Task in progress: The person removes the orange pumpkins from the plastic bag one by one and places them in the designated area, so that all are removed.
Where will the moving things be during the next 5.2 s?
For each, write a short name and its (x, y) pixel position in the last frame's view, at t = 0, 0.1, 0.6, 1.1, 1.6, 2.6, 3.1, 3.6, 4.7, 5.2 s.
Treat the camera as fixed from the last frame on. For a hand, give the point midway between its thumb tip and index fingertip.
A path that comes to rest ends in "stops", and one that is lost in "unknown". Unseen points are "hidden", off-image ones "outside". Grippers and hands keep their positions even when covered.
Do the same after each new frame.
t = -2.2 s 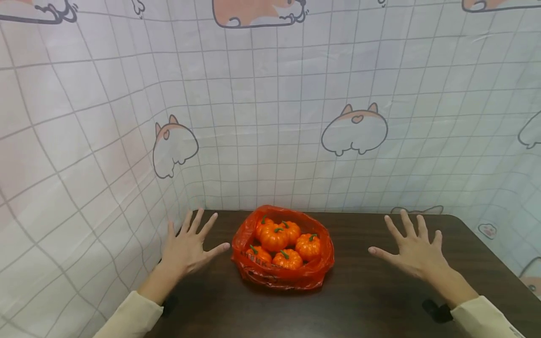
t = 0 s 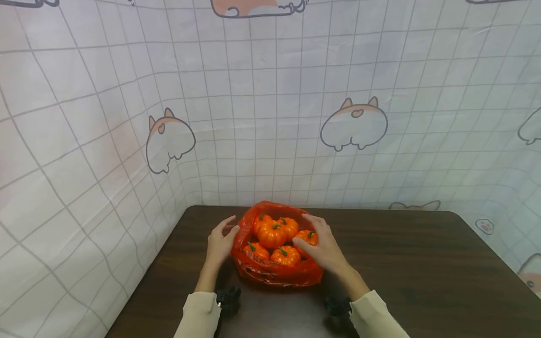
small orange pumpkin: (272, 234) (272, 234) (272, 234) (272, 234) (272, 234) (275, 233) (287, 230) (302, 226) (328, 220) (340, 218)
left hand: (238, 218) (238, 220) (237, 222) (237, 224) (237, 224) (238, 225) (238, 226) (238, 230) stops
right hand: (296, 225) (293, 224) (284, 222) (279, 223) (275, 225) (273, 226) (284, 226) (299, 223) (325, 214) (337, 213)

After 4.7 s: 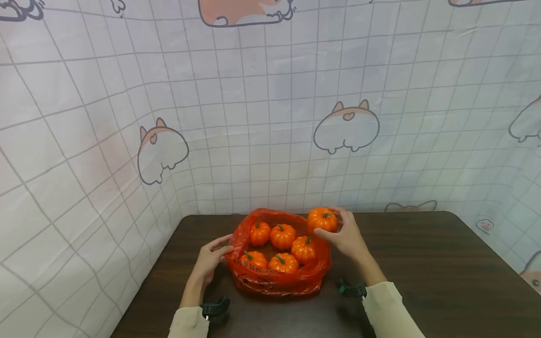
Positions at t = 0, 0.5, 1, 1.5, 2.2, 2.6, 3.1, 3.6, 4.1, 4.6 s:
small orange pumpkin: (322, 222) (334, 220) (343, 224) (345, 233) stops
right hand: (319, 217) (331, 215) (340, 219) (342, 228) (340, 228) (339, 227) (339, 227) (339, 227) (345, 227) (350, 217)

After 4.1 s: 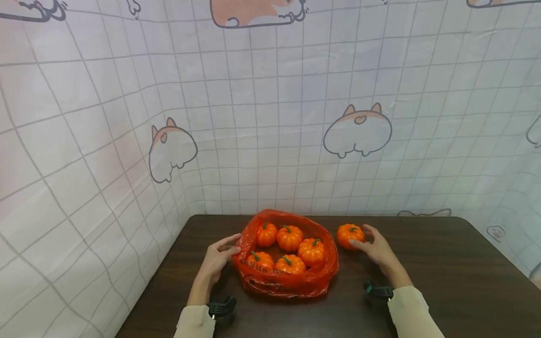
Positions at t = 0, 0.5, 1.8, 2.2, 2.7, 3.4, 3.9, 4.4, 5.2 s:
small orange pumpkin: (312, 251) (312, 251) (312, 251) (312, 251) (312, 251) (312, 252) (312, 250) (315, 243) (322, 237)
right hand: (353, 230) (359, 220) (313, 235) (312, 239) (312, 243) (311, 244) (310, 241) (312, 236) (320, 230)

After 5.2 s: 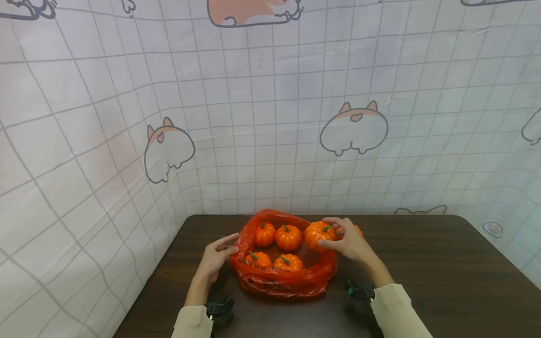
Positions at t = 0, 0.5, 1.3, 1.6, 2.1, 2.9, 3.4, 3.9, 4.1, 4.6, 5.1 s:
small orange pumpkin: (320, 236) (327, 232) (346, 224) (355, 223) (370, 223) (377, 229) (379, 234) stops
right hand: (318, 229) (326, 225) (344, 217) (352, 215) (367, 216) (373, 222) (376, 226) stops

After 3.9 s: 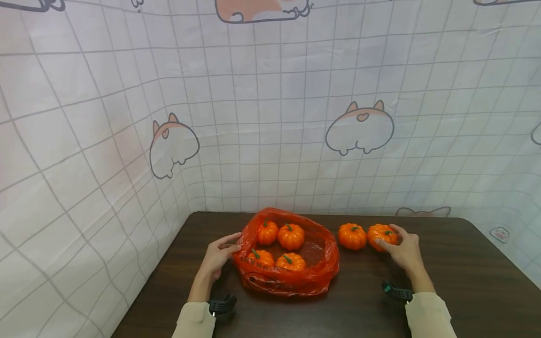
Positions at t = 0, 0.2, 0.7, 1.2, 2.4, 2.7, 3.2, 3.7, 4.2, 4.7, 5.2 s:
right hand: (379, 230) (379, 230) (379, 229) (380, 228) (382, 221) (370, 213) (344, 210) (313, 223) (295, 242) (292, 255) (291, 259)

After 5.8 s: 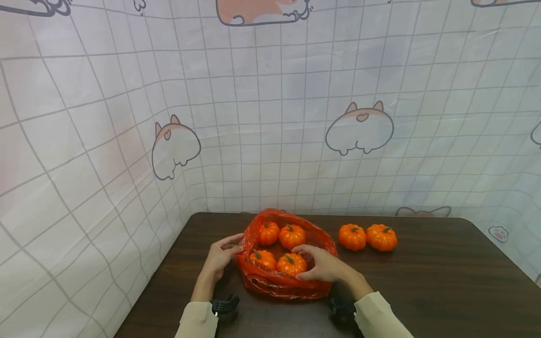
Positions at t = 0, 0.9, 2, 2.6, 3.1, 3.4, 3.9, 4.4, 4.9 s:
small orange pumpkin: (292, 266) (296, 259) (310, 246) (318, 241) (324, 235) (336, 230) (351, 232) (366, 232) (376, 231)
right hand: (292, 260) (298, 253) (310, 241) (317, 235) (324, 229) (334, 226) (349, 228) (364, 227) (373, 226)

